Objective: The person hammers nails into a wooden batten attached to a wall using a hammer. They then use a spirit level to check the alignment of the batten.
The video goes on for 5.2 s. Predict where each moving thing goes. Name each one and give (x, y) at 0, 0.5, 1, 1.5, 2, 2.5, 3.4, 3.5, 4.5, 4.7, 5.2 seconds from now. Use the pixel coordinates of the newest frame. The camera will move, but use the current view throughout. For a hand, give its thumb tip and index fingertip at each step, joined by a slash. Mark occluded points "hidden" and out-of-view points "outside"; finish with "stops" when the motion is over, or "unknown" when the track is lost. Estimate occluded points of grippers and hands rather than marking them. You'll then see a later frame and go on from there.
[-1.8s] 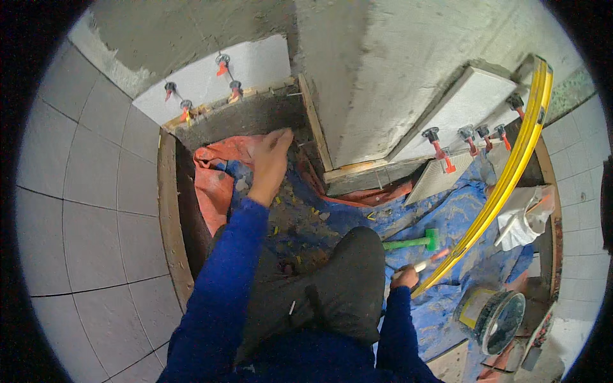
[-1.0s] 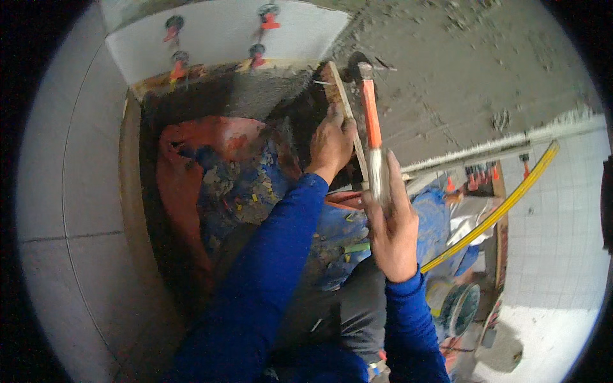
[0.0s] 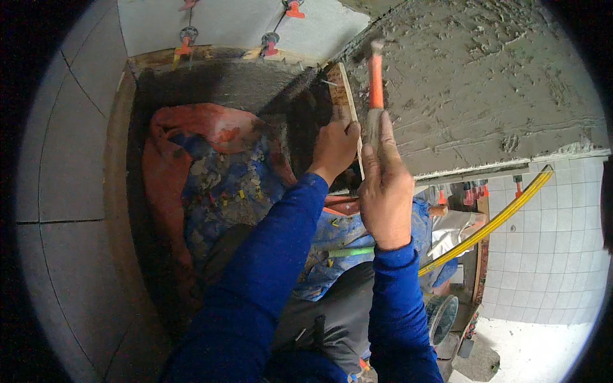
claw hammer with orange and white handle: (376, 101) (385, 87) (386, 78) (384, 99) (414, 185) (344, 300) (278, 259) (278, 258) (365, 234) (367, 228) (375, 258)
left hand: (357, 125)/(353, 128) (356, 123)/(350, 129) (355, 125)/(350, 130) (352, 123)/(347, 130) (350, 119)/(342, 120) (344, 110)/(329, 104) (343, 140)/(327, 115) (339, 126)/(325, 109) (345, 117)/(338, 122) stops
right hand: (369, 151)/(385, 120) (378, 146)/(395, 111) (375, 144)/(398, 107) (373, 163)/(392, 127) (388, 257)/(409, 227) (348, 331)/(354, 317) (276, 276)/(278, 252) (276, 275)/(277, 254) (360, 238)/(363, 238) (358, 237)/(363, 240) (365, 268)/(362, 270)

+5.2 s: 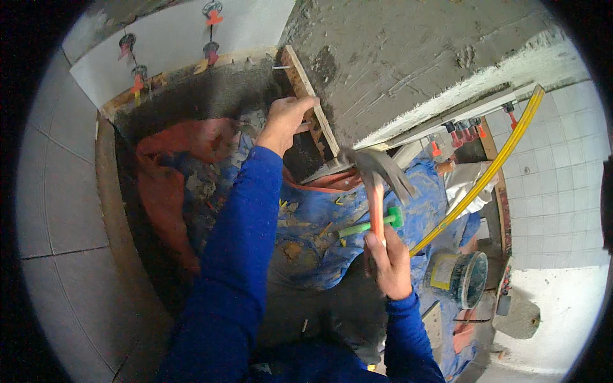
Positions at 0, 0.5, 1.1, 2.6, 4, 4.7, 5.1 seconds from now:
claw hammer with orange and white handle: (377, 225) (373, 264) (375, 268) (387, 219) (384, 215) (359, 235) (294, 205)
short plywood batten with black patch: (309, 101) (285, 122) (288, 104) (266, 217) (255, 208) stops
green mallet: (370, 225) (370, 225) (370, 225) (370, 225) (263, 221) (258, 241) (252, 242)
left hand: (314, 98)/(314, 102) (277, 112)/(284, 112) (254, 52)/(293, 48) (299, 227)/(294, 219) (245, 207)/(250, 201) (266, 251)/(249, 240) (264, 242)/(248, 238)
right hand: (369, 237)/(368, 241) (366, 278)/(361, 276) (368, 283)/(364, 281) (395, 218)/(382, 212) (381, 217)/(384, 211) (349, 243)/(353, 232) (279, 209)/(285, 207)

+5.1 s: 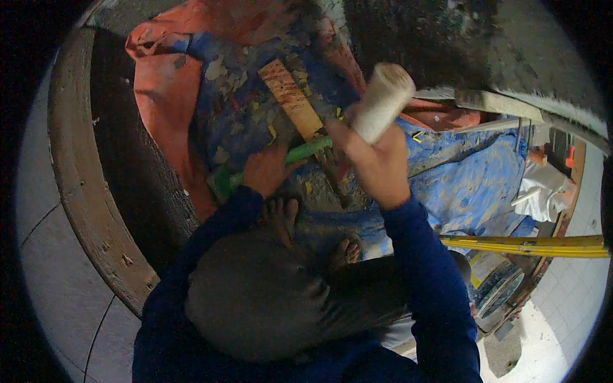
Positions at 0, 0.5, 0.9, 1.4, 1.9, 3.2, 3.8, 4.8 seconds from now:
claw hammer with orange and white handle: (359, 134) (297, 111) (293, 135) (312, 134) (331, 156) (284, 111) (273, 61) (291, 85)
green mallet: (285, 158) (259, 168) (278, 161) (278, 161) (278, 161) (267, 118) (288, 113) (288, 113)
left hand: (302, 161)/(282, 149) (302, 163)/(288, 150) (287, 47)/(271, 33) (295, 37)/(282, 22) (295, 35)/(283, 21) (266, 121)/(267, 112) (287, 47)/(275, 28) (293, 45)/(282, 28)
right hand: (331, 133)/(343, 132) (261, 114)/(279, 105) (287, 118)/(308, 131) (325, 144)/(334, 160) (349, 216)/(356, 222) outside/(320, 0) outside (310, 121)/(319, 126)

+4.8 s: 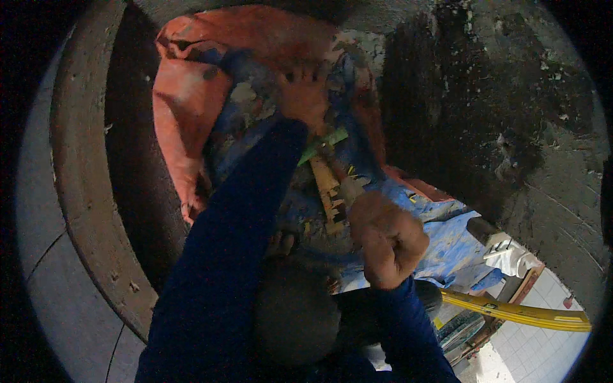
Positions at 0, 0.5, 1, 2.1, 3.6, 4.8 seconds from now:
claw hammer with orange and white handle: (346, 180) (330, 154) (333, 161) (395, 276) (399, 255) (368, 164)
short plywood batten with black patch: (321, 168) (318, 166) (320, 175) (320, 166) (345, 162) (340, 168)
green mallet: (309, 153) (270, 165) (287, 177) (287, 177) (306, 178) (323, 185)
left hand: (324, 83)/(319, 62) (303, 131)/(303, 114) (319, 98)/(309, 78) (333, 216)/(341, 207) (315, 173)/(311, 155) (364, 97)/(361, 85)
right hand: (358, 225)/(362, 228) (334, 38)/(324, 58) (360, 52)/(348, 73) (404, 300)/(405, 302) (429, 276)/(419, 278) (439, 49)/(425, 86)

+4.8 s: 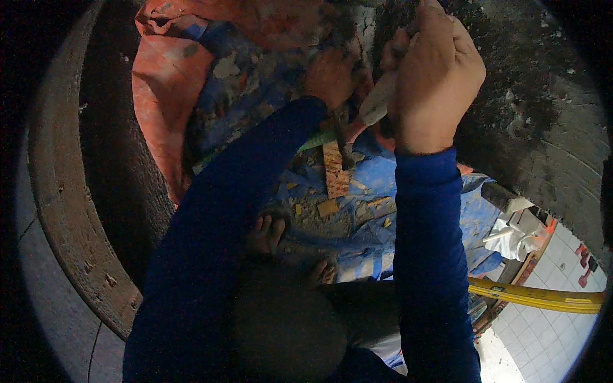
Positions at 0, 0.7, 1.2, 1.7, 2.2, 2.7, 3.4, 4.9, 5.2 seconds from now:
claw hammer with orange and white handle: (362, 123) (372, 125) (368, 236) (399, 273) (406, 271) (405, 246) (370, 209) (382, 225) (374, 210)
short plywood batten with black patch: (331, 146) (329, 149) (334, 145) (337, 144) (337, 144) (321, 130) hidden (506, 43) (519, 57)
green mallet: (308, 144) (308, 144) (308, 144) (308, 144) (248, 93) (227, 51) stops
left hand: (354, 70)/(351, 58) (352, 73)/(351, 60) (357, 68)/(352, 57) (339, 165)/(334, 155) (273, 114)/(250, 103) (309, 120)/(286, 109) (528, 26)/outside (491, 50)/(462, 49) (503, 38)/(481, 37)
right hand: outside/(422, 35) (426, 87)/(406, 120) (404, 350)/(405, 339) (406, 312)/(402, 318) (415, 263)/(407, 274) (406, 250)/(406, 247) (370, 208)/(375, 200) (383, 244)/(376, 226) (363, 214)/(358, 198)

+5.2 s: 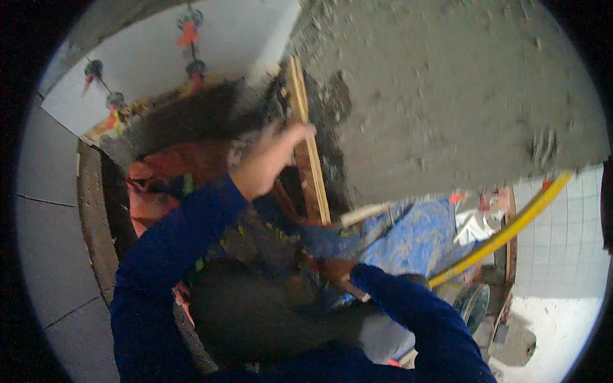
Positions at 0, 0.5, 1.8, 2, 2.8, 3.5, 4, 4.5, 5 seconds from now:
claw hammer with orange and white handle: (330, 270) (344, 313) (328, 288) (328, 285) (321, 298) (536, 299) (503, 256) (578, 284) hidden
short plywood batten with black patch: (308, 142) (322, 145) (324, 140) (313, 146) (236, 179) (216, 19) hidden hidden hidden
left hand: (309, 128)/(309, 129) (322, 119)/(325, 117) (324, 117)/(317, 109) (316, 121)/(307, 114) (249, 199)/(221, 171) (230, 95)/(200, 30) unknown
right hand: (323, 277)/(315, 267) (342, 329)/(340, 296) (325, 296)/(323, 269) (326, 296)/(323, 271) (324, 322)/(322, 286) (535, 309)/(536, 269) (508, 256)/(496, 208) (588, 281)/(576, 259) unknown

